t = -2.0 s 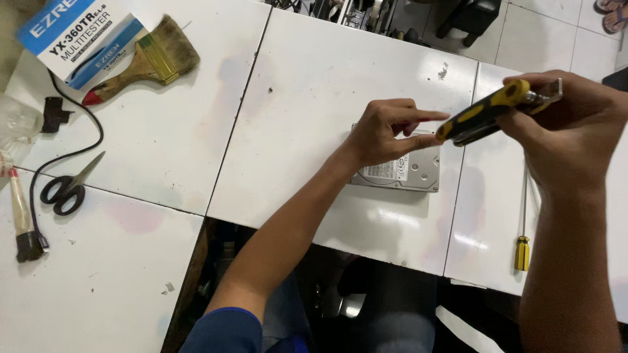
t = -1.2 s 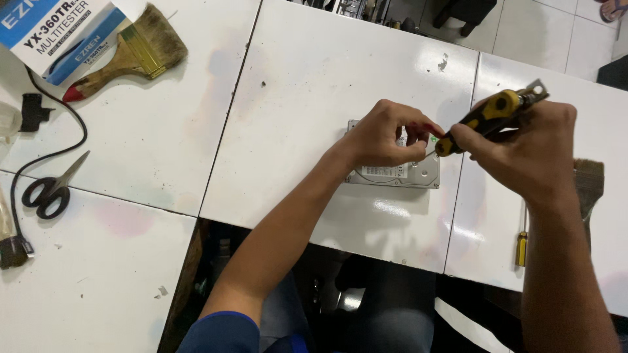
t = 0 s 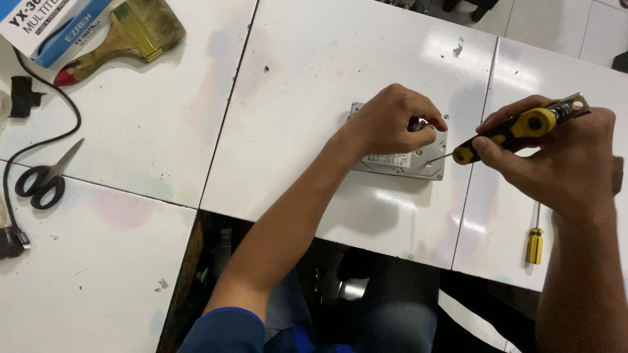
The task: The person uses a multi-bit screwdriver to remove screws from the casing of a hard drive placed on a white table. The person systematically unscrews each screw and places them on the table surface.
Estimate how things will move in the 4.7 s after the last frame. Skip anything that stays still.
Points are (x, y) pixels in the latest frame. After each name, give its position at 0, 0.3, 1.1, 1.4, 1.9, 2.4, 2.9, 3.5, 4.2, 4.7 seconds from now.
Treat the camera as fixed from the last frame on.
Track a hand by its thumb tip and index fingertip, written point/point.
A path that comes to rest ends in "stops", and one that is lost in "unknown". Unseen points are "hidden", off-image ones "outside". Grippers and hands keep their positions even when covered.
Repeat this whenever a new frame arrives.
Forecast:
yellow and black folding multi-bit screwdriver: (510, 132) (510, 135) (500, 116) (499, 117) (460, 108) (490, 103) (498, 116) (475, 120) (465, 129) (479, 113)
silver hard drive: (397, 143) (397, 143) (391, 136) (392, 136) (392, 136) (397, 131) (399, 135) (385, 138) (375, 151) (380, 149)
left hand: (430, 130)/(442, 134) (428, 131)/(441, 135) (414, 108)/(424, 103) (415, 109)/(424, 104) (419, 101)/(438, 91) (517, 160)/(529, 56) (412, 183)/(426, 116) (423, 174)/(410, 115) (418, 169)/(383, 125) (411, 177)/(392, 123)
right hand: (481, 137)/(488, 131) (478, 141)/(488, 133) (468, 116)/(476, 112) (467, 117)/(475, 113) (419, 116)/(452, 118) (448, 98)/(471, 112) (456, 98)/(472, 126) (427, 99)/(452, 131) (424, 105)/(441, 135) (445, 96)/(457, 121)

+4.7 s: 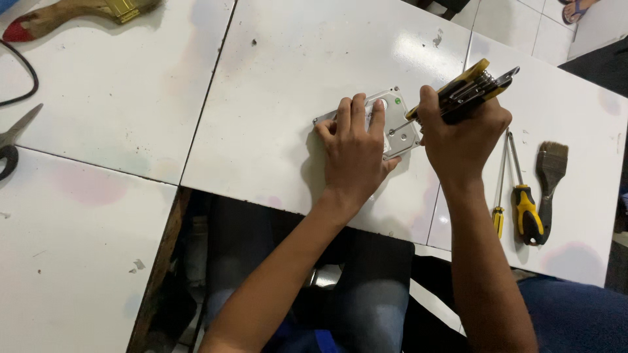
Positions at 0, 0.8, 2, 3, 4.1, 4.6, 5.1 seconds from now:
yellow and black folding multi-bit screwdriver: (461, 95) (459, 104) (453, 114) (451, 106) (439, 121) (443, 117) (445, 115)
small metal screw: (391, 131) (391, 131) (387, 146) (386, 148) (385, 147) hidden hidden
left hand: (394, 159)/(379, 104) (379, 171)/(391, 115) (374, 174)/(391, 118) (375, 175)/(391, 116) (376, 175)/(391, 117) (397, 146)/(394, 144) (394, 143)/(396, 138)
right hand: (431, 78)/(442, 102) (427, 121)/(441, 103) (452, 103)/(474, 104) (434, 121)/(451, 83) (421, 123)/(430, 113) (426, 122)/(427, 113) (424, 111)/(448, 105)

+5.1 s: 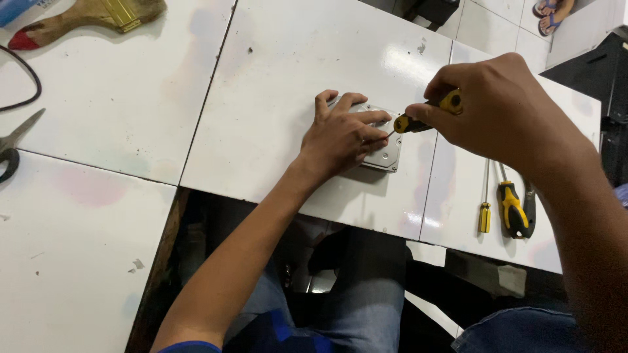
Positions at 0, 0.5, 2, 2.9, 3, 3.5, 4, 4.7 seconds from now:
yellow and black folding multi-bit screwdriver: (430, 113) (420, 114) (433, 85) (424, 85) (430, 90) (442, 84) (435, 83) (430, 84)
silver hard drive: (360, 135) (362, 137) (356, 116) stops
left hand: (384, 142)/(386, 138) (382, 143)/(382, 145) (381, 158)/(380, 98) (381, 156)/(379, 98) (381, 157)/(378, 99) (384, 157)/(369, 92) (382, 156)/(371, 90) (381, 153)/(371, 88)
right hand: (410, 109)/(433, 104) (409, 109)/(424, 114) (438, 74)/(447, 60) (421, 85)/(430, 69) (418, 51)/(441, 77) (437, 85)/(453, 69) (444, 59)/(443, 58) (431, 61)/(440, 67)

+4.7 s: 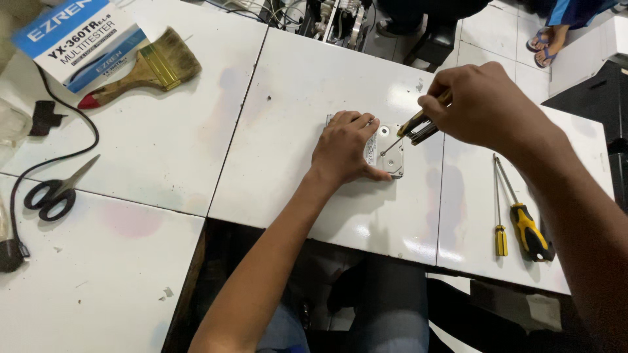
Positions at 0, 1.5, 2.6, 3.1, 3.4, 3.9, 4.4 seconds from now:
yellow and black folding multi-bit screwdriver: (427, 119) (426, 125) (423, 118) (417, 179) (422, 179) (422, 175) (340, 180)
silver hard drive: (364, 147) (366, 147) (365, 146) (363, 197) (362, 193) stops
small metal screw: (383, 154) (383, 154) (383, 154) (381, 207) (381, 202) stops
left hand: (390, 183)/(376, 126) (377, 153)/(382, 149) (390, 173)/(381, 126) (388, 230)/(379, 177) (387, 224)/(379, 174) stops
right hand: (425, 100)/(434, 104) (429, 130)/(427, 125) (416, 116)/(428, 105) (411, 186)/(423, 175) (414, 191)/(429, 182) (410, 199)/(414, 164) (407, 186)/(400, 180)

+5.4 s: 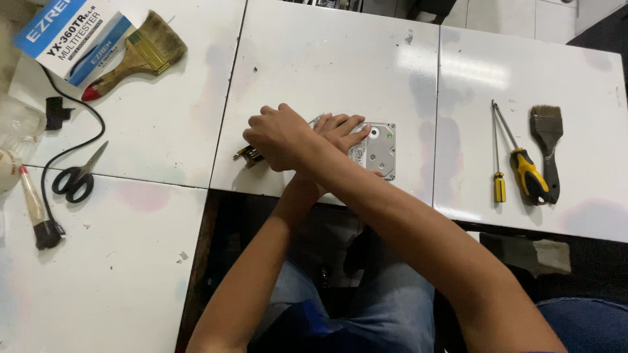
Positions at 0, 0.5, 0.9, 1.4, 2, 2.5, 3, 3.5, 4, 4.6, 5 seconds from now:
yellow and black folding multi-bit screwdriver: (252, 154) (381, 80) (392, 80) (439, 83) (459, 99) (455, 90) (431, 122) (423, 127) (424, 123) (419, 117) (440, 103)
left hand: (369, 175)/(374, 131) (381, 168)/(364, 113) (381, 169)/(363, 117) (380, 158)/(367, 120) (379, 152)/(367, 119) (385, 175)/(368, 123) (386, 181)/(367, 123) (386, 182)/(366, 123) (385, 182)/(366, 124) (368, 163)/(373, 150) (372, 160)/(369, 158)
right hand: (278, 153)/(259, 141) (367, 86)/(383, 64) (377, 86)/(395, 64) (420, 83)/(449, 71) (447, 96)/(473, 87) (447, 83)/(483, 67) (412, 126)/(444, 97) (406, 130)/(434, 101) (401, 111)/(421, 104) (414, 128)/(413, 109) (435, 105)/(447, 90)

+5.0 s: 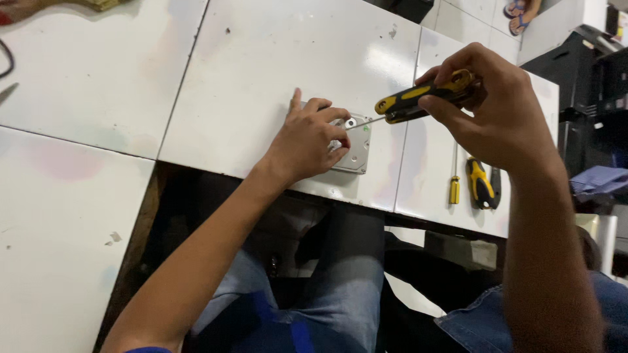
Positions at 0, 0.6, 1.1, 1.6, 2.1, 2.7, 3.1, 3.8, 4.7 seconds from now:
yellow and black folding multi-bit screwdriver: (427, 99) (439, 91) (454, 83) (447, 86) (434, 105) (437, 113) (424, 121) (418, 125) (408, 122)
silver hard drive: (330, 140) (326, 139) (326, 139) (326, 139) (329, 141) (329, 123) stops
left hand: (346, 149)/(344, 147) (343, 139)/(346, 134) (304, 80)/(298, 78) (287, 86)/(287, 89) (342, 181)/(355, 124) (340, 157)/(349, 106) stops
right hand: (424, 99)/(439, 86) (442, 82)/(463, 71) (463, 69)/(491, 58) (448, 82)/(475, 62) (443, 106)/(445, 89) (431, 108)/(448, 96) (419, 125)/(429, 109) (415, 128)/(424, 112) (438, 97)/(439, 67)

